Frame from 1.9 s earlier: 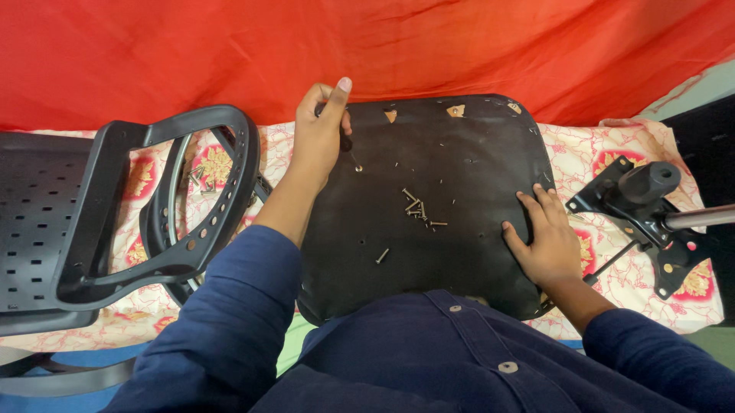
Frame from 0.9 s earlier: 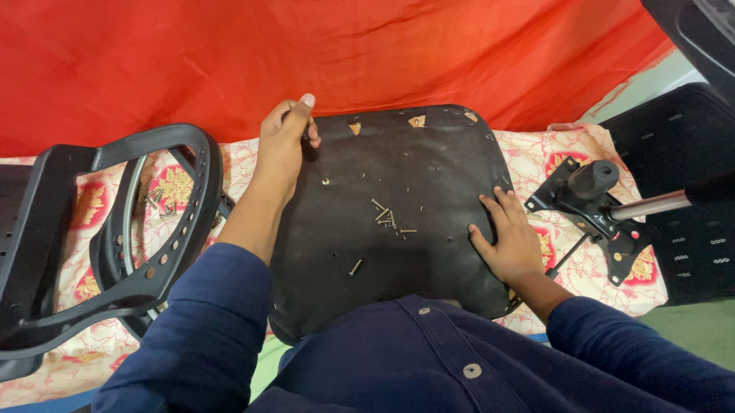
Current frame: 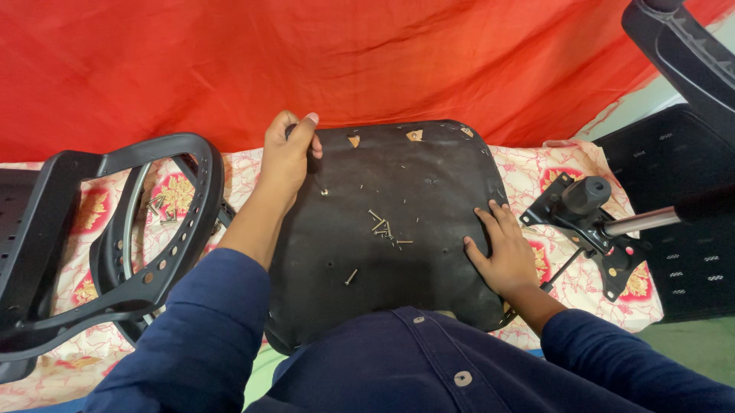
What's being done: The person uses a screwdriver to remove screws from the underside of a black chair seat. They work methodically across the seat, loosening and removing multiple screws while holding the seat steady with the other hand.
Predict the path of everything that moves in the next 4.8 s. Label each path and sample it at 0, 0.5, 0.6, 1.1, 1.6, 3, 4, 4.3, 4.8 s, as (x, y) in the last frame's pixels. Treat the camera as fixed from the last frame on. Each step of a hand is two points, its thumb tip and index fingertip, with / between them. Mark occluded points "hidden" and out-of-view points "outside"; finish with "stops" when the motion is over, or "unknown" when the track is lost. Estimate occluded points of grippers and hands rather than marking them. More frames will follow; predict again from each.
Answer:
black-handled screwdriver: (310, 159) (314, 156) (316, 159) (331, 157) (317, 161) (305, 157) (311, 158) (302, 162) (310, 155)
left hand: (314, 115)/(304, 134) (312, 111)/(317, 133) (319, 115)/(309, 137) (334, 115)/(347, 133) (326, 115)/(312, 134) (297, 112)/(312, 133) (308, 119)/(317, 141) (296, 121)/(288, 139) (299, 111)/(317, 131)

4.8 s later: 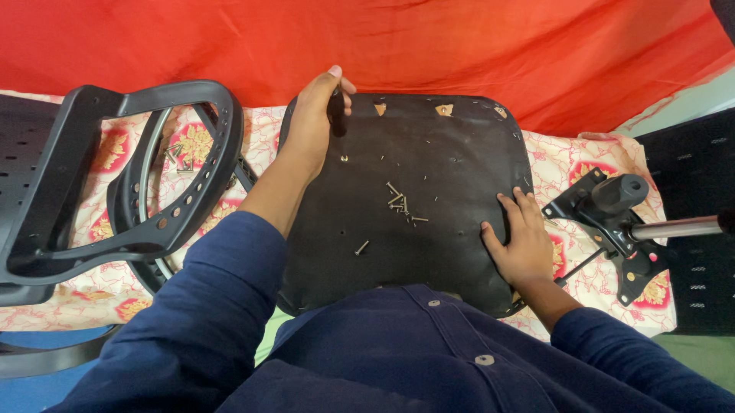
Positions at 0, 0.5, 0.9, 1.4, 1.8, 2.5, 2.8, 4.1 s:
left hand: (332, 70)/(349, 94) (367, 90)/(347, 102) (340, 73)/(332, 98) (316, 71)/(331, 92) (325, 73)/(334, 96) (343, 83)/(330, 106) (337, 72)/(321, 96) (329, 74)/(311, 90)

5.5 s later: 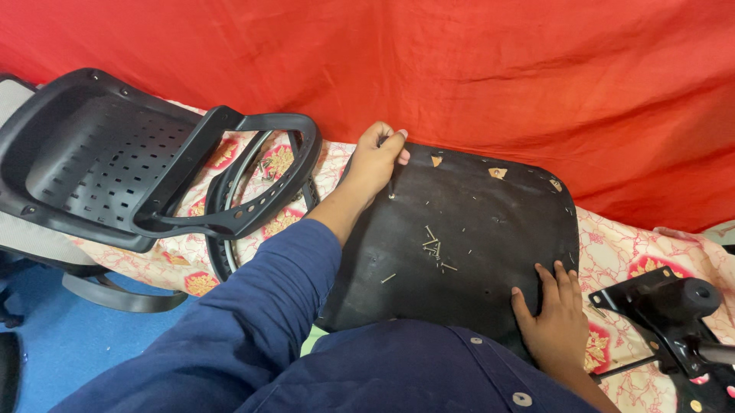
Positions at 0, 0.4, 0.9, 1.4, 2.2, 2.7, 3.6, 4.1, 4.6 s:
left hand: (405, 132)/(398, 145) (392, 125)/(394, 148) (393, 130)/(396, 147) (400, 127)/(400, 145) (417, 133)/(408, 143) (415, 127)/(411, 142) (405, 124)/(390, 134) (413, 119)/(411, 142) (420, 126)/(397, 136)

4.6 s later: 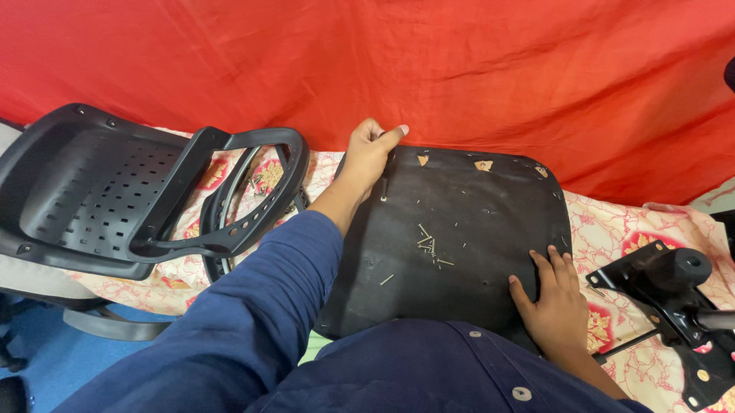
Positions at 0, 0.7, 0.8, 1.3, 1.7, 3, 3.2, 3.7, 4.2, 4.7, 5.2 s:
left hand: (404, 127)/(382, 139) (384, 120)/(389, 139) (388, 122)/(391, 141) (382, 129)/(376, 140) (380, 127)/(381, 154) (410, 153)/(398, 174) (402, 144)/(393, 166) (398, 135)/(395, 165) (388, 128)/(392, 157) (403, 136)/(391, 151) (393, 121)/(401, 142)

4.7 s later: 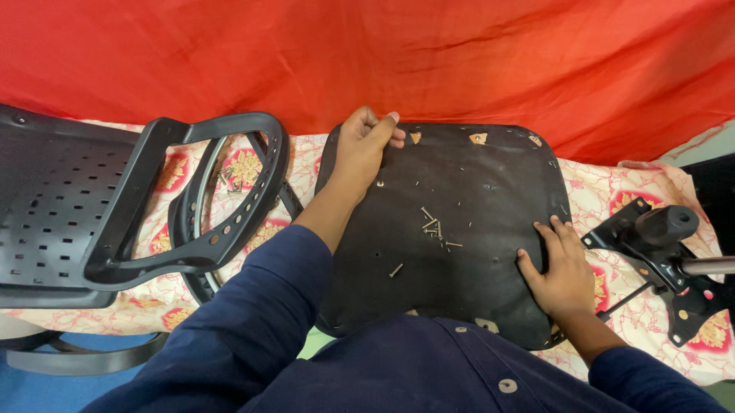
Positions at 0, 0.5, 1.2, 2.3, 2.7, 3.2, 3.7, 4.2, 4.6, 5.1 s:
left hand: (394, 114)/(382, 132) (383, 99)/(392, 121) (389, 108)/(379, 122) (380, 112)/(367, 130) (368, 115)/(372, 133) (375, 112)/(374, 133) (379, 113)/(383, 131) (393, 113)/(390, 127) (385, 106)/(396, 129) (393, 115)/(381, 126)

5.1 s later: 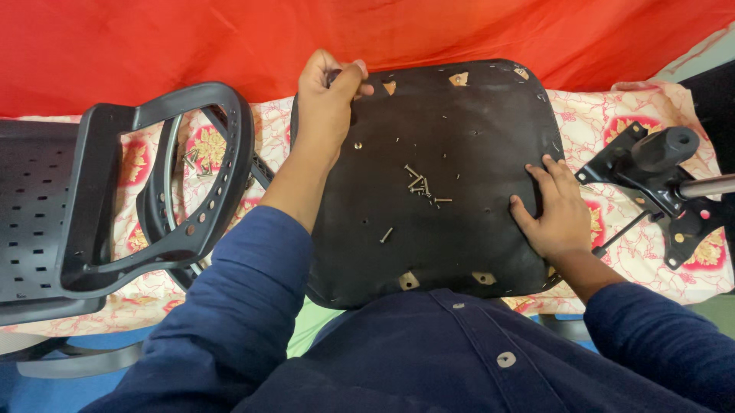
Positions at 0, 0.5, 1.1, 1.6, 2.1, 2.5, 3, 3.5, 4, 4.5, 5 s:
black-handled screwdriver: (346, 106) (334, 109) (345, 122) (349, 108) (350, 109) (340, 101) (344, 116) (343, 111) (354, 109) (353, 112) (348, 116)
left hand: (357, 63)/(346, 78) (308, 59)/(331, 70) (348, 78)/(335, 95) (339, 54)/(355, 78) (355, 55)/(344, 75) (318, 43)/(344, 65) (349, 66)/(338, 84) (321, 59)/(350, 89) (355, 59)/(364, 93) (353, 67)/(364, 98) (353, 70)/(351, 96)

